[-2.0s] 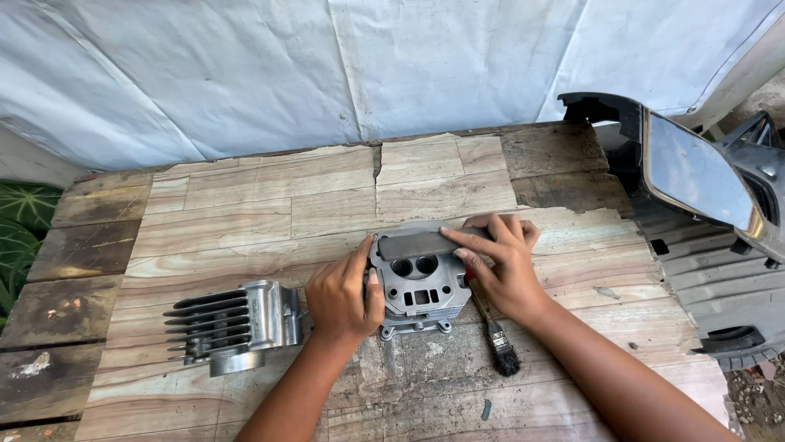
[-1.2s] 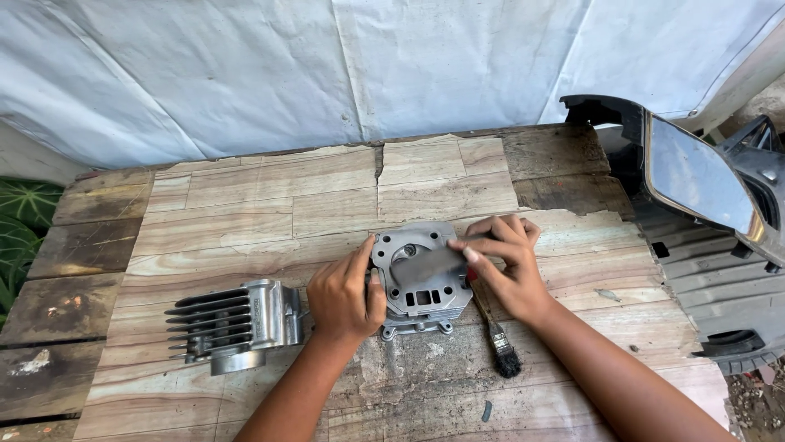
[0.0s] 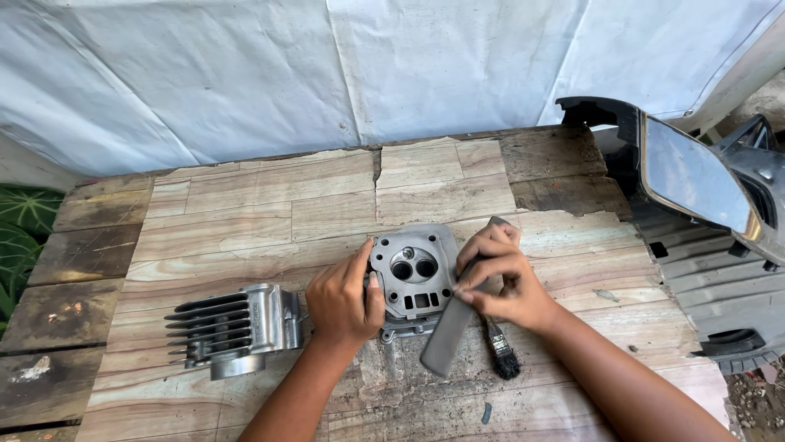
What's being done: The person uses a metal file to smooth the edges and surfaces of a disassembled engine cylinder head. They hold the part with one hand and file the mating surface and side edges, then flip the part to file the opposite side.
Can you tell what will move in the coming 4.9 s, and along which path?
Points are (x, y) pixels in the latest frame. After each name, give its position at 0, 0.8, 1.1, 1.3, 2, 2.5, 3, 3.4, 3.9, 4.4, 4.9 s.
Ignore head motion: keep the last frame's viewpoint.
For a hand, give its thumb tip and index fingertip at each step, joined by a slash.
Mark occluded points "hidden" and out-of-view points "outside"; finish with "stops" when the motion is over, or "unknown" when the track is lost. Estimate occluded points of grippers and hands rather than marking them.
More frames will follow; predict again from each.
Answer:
long flat grey file: (461, 304) (460, 271) (456, 265) (451, 258) (450, 226) (455, 218) (449, 217) (448, 221) (456, 218) (461, 219) (453, 226)
right hand: (455, 296)/(456, 293) (466, 257)/(468, 257) (462, 253)/(462, 255) (458, 248)/(455, 244) (466, 238)/(449, 211) (470, 236)/(459, 212) (471, 243)/(464, 215) (470, 234)/(455, 214) (476, 230)/(462, 211) (477, 228)/(462, 212) (475, 232)/(453, 221)

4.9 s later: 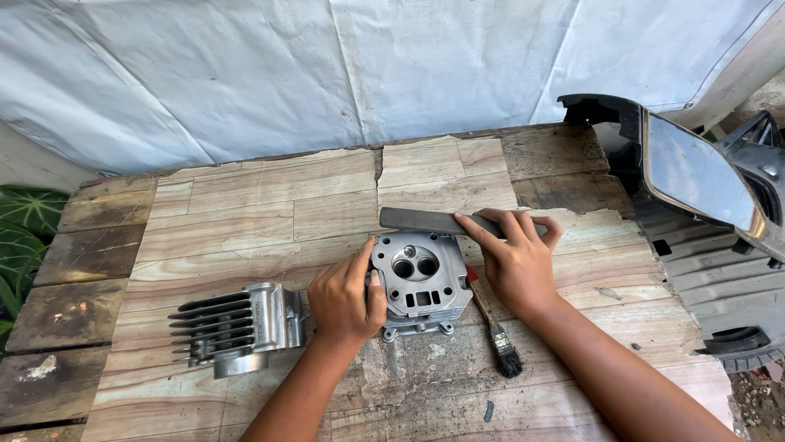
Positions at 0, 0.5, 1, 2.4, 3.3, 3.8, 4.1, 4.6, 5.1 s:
long flat grey file: (456, 223) (455, 224) (457, 222) (439, 224) (442, 216) (434, 220) (426, 221) (427, 219) (444, 214)
right hand: (478, 230)/(456, 218) (479, 230)/(453, 218) (481, 227)/(457, 216) (488, 232)/(462, 221) (488, 225)/(459, 218) (481, 228)/(453, 220) (481, 229)/(451, 217) (482, 222)/(456, 217) (497, 233)/(471, 207)

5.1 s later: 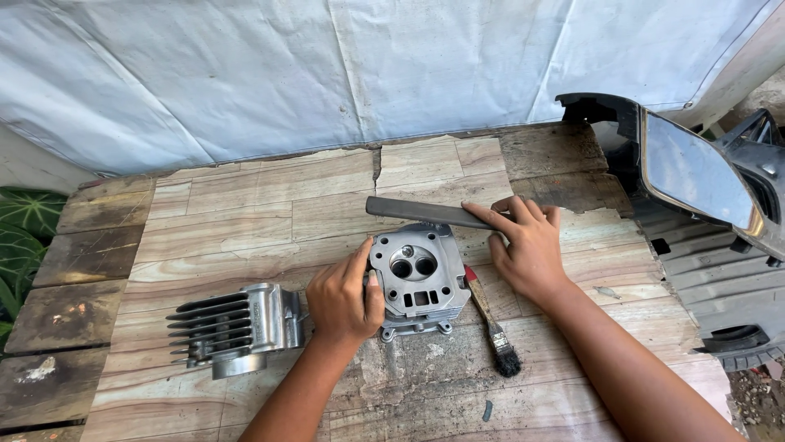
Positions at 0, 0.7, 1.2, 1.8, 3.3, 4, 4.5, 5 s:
long flat grey file: (444, 214) (446, 226) (445, 223) (455, 224) (456, 225) (459, 274) (462, 284) (460, 284)
right hand: (497, 233)/(471, 207) (475, 231)/(472, 214) (474, 231)/(474, 213) (480, 228)/(483, 220) (484, 221)/(488, 222) (470, 254)/(476, 251) stops

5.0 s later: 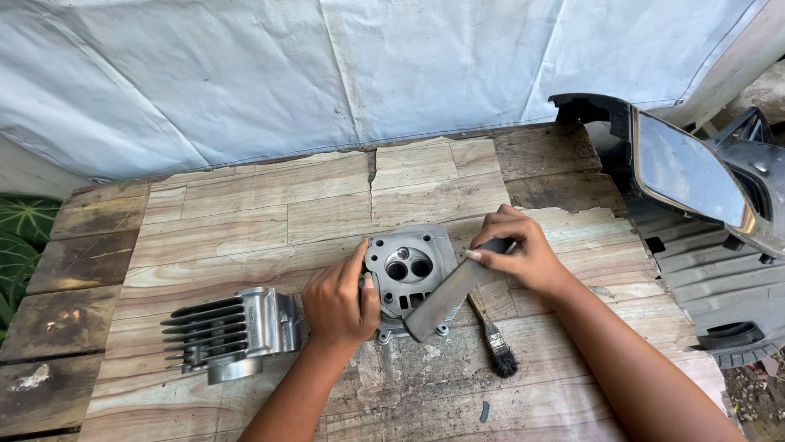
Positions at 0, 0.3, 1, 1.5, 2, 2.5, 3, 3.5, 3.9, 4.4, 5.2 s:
aluminium cylinder head: (412, 281) (412, 283) (412, 283) (412, 283) (412, 282) (412, 283) (411, 283) (413, 285) (416, 290) (440, 331) (422, 331)
long flat grey file: (457, 285) (453, 249) (452, 234) (449, 234) (450, 247) (448, 241) (446, 234) (453, 211) (454, 202) (458, 196) (479, 263)
left hand: (369, 283)/(366, 242) (370, 284)/(367, 244) (369, 282)/(366, 244) (369, 283)/(366, 243) (370, 284)/(367, 243) (368, 283)/(366, 243) (367, 282)/(364, 242) (402, 276)/(362, 244) (400, 282)/(369, 251) (424, 326)/(395, 305) (426, 359)/(389, 302)
right hand: (468, 256)/(473, 254) (473, 231)/(477, 234) (475, 227)/(481, 232) (474, 224)/(481, 229) (476, 231)/(482, 236) (473, 229)/(479, 236) (472, 223)/(481, 228) (465, 240)/(471, 227) (472, 233)/(476, 227) (475, 225)/(473, 232) (498, 291)/(453, 246)

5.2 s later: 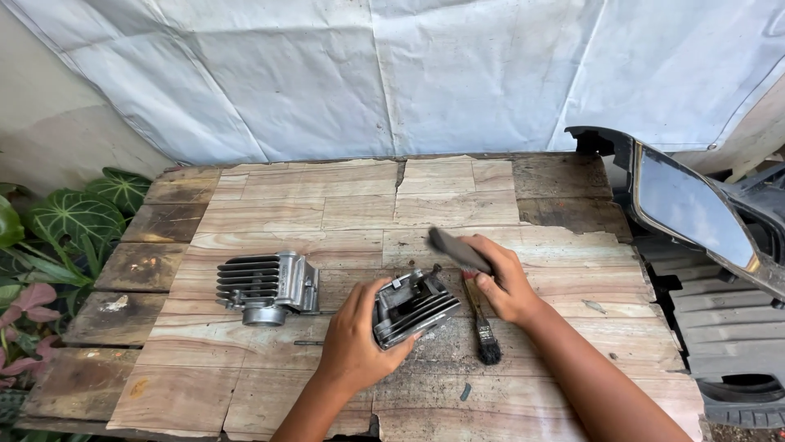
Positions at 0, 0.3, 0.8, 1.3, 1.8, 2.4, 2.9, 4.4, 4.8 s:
aluminium cylinder head: (412, 307) (412, 309) (402, 301) (418, 323) (411, 339) (402, 343) (382, 368) (383, 284) (393, 285)
long flat grey file: (466, 254) (449, 269) (431, 299) (495, 274) (485, 362) (458, 398) (442, 369) (411, 257) (432, 250)
left hand: (413, 332)/(388, 278) (412, 328)/(385, 276) (420, 334)/(381, 280) (424, 352)/(383, 291) (425, 397)/(417, 335) (399, 369)/(360, 325) (358, 363)/(362, 330) (372, 238)/(381, 242) (373, 245)/(386, 239)
right hand: (476, 275)/(449, 240) (466, 273)/(438, 254) (429, 306)/(417, 284) (501, 313)/(513, 257) (471, 418)/(506, 360) (431, 437)/(473, 385) (422, 398)/(463, 351) (428, 267)/(411, 241) (450, 262)/(438, 236)

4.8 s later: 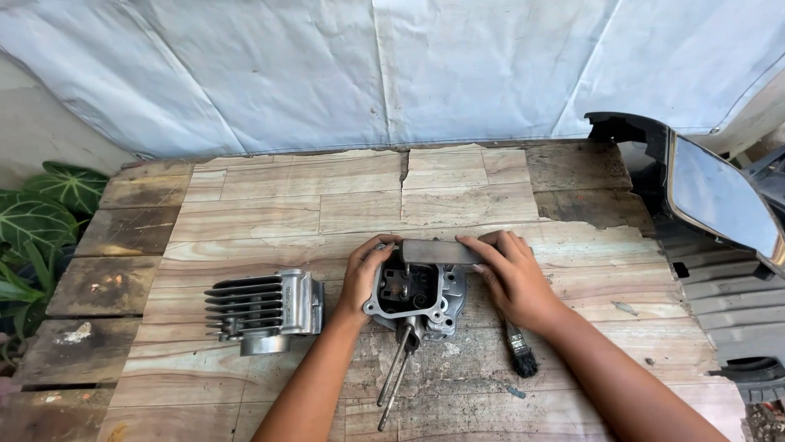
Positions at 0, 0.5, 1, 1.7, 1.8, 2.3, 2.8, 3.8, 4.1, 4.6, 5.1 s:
long flat grey file: (456, 253) (482, 275) (485, 255) (460, 314) (460, 311) (463, 307) (466, 328) (458, 320) (461, 330) (461, 324) (461, 320)
right hand: (477, 266)/(462, 239) (483, 277)/(485, 251) (486, 265)/(468, 235) (459, 305)/(460, 292) (453, 308)/(462, 273) (458, 309)/(450, 250) (469, 323)/(439, 268) (457, 345)/(452, 258) (457, 350)/(445, 265) (458, 340)/(451, 258) (461, 338)/(453, 255)

